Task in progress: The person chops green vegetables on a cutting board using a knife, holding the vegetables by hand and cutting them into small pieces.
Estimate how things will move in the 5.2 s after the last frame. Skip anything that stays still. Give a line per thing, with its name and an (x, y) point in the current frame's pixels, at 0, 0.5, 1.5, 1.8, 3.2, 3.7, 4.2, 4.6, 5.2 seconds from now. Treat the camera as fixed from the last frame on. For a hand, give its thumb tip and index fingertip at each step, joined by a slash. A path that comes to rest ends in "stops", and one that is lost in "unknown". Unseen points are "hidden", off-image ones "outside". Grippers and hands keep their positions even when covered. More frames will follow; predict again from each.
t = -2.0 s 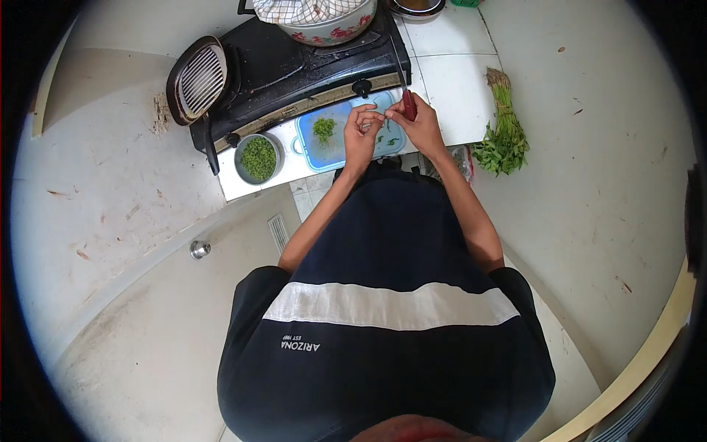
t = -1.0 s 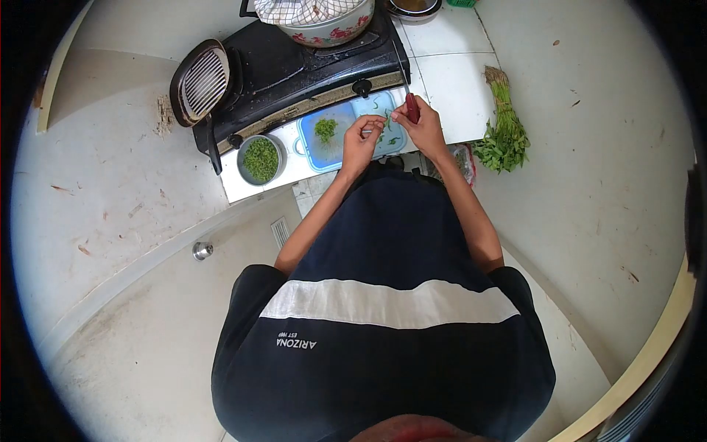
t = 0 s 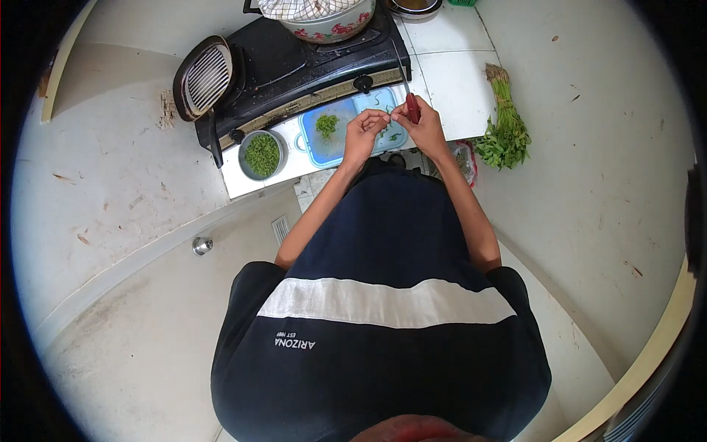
red-handled kitchen knife: (407, 87) (403, 88) (346, 93) (339, 125) (337, 157) (335, 156) (334, 160) stops
small green vegetable sprig: (390, 118) (388, 120) (337, 127) (322, 148) (315, 146) stops
left hand: (386, 120)/(387, 116) (386, 123)/(387, 120) (336, 129)/(337, 125) (321, 150)/(321, 147) (311, 158)/(315, 148) stops
right hand: (394, 115)/(401, 112) (393, 118)/(402, 114) (340, 123)/(348, 121) (338, 142)/(349, 145) (338, 167)/(351, 167) (337, 165)/(350, 165) (336, 169)/(350, 171) stops

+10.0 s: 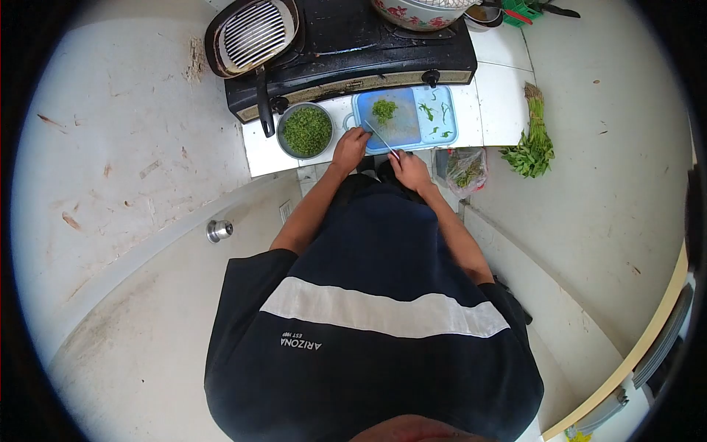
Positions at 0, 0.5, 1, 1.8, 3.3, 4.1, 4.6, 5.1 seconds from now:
left hand: (364, 142)/(370, 135) (364, 142)/(370, 135) (364, 142)/(370, 135) (364, 142)/(369, 135) (366, 136)/(366, 131) (367, 141)/(373, 135) (371, 134)/(371, 131) (371, 134)/(358, 122)

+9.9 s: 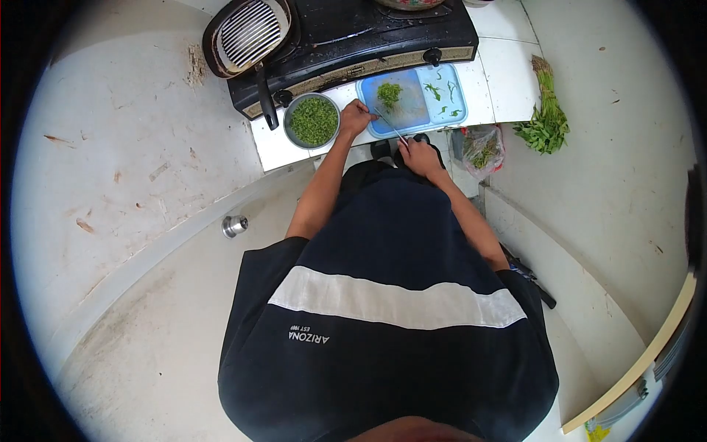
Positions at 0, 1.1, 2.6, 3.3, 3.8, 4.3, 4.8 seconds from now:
red-handled kitchen knife: (399, 134) (396, 134) (398, 116) (458, 111) (487, 117) (488, 108) (491, 108)
left hand: (378, 119)/(365, 113) (377, 119)/(365, 114) (371, 105)/(372, 91) (421, 95)/(423, 87) (441, 93)/(442, 88) (438, 78)/(437, 76) (440, 76)/(439, 73)
right hand: (399, 143)/(410, 149) (397, 143)/(407, 147) (406, 127)/(415, 126) (461, 121)/(467, 126) (489, 125)/(490, 130) (489, 115)/(492, 124) (491, 116)/(494, 126)

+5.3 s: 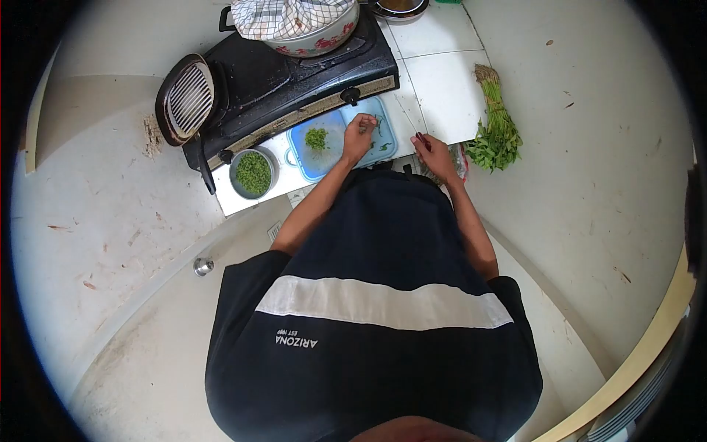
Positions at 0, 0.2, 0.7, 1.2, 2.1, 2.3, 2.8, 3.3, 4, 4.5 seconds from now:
red-handled kitchen knife: (415, 128) (404, 111) (390, 102) (402, 103) (327, 143) (325, 153) (332, 185) (328, 170) (330, 168) (335, 164)
small green vegetable sprig: (372, 124) (371, 124) (379, 126) (382, 128) (326, 168) (308, 179) (301, 169) (309, 159) stops
left hand: (374, 123)/(375, 120) (373, 121)/(375, 119) (378, 126)/(379, 125) (375, 133)/(378, 127) (323, 172)/(326, 169) (305, 181)/(306, 177) (299, 169)/(300, 166) (306, 165)/(308, 162) (308, 171)/(310, 163) (307, 173)/(311, 163)
right hand: (414, 139)/(418, 149) (400, 127)/(403, 134) (383, 125)/(383, 120) (391, 127)/(394, 125) (325, 165)/(331, 164) (322, 170)/(330, 172) (329, 199)/(337, 204) (330, 182)/(343, 185) (336, 178)/(348, 176) (341, 176)/(354, 174)

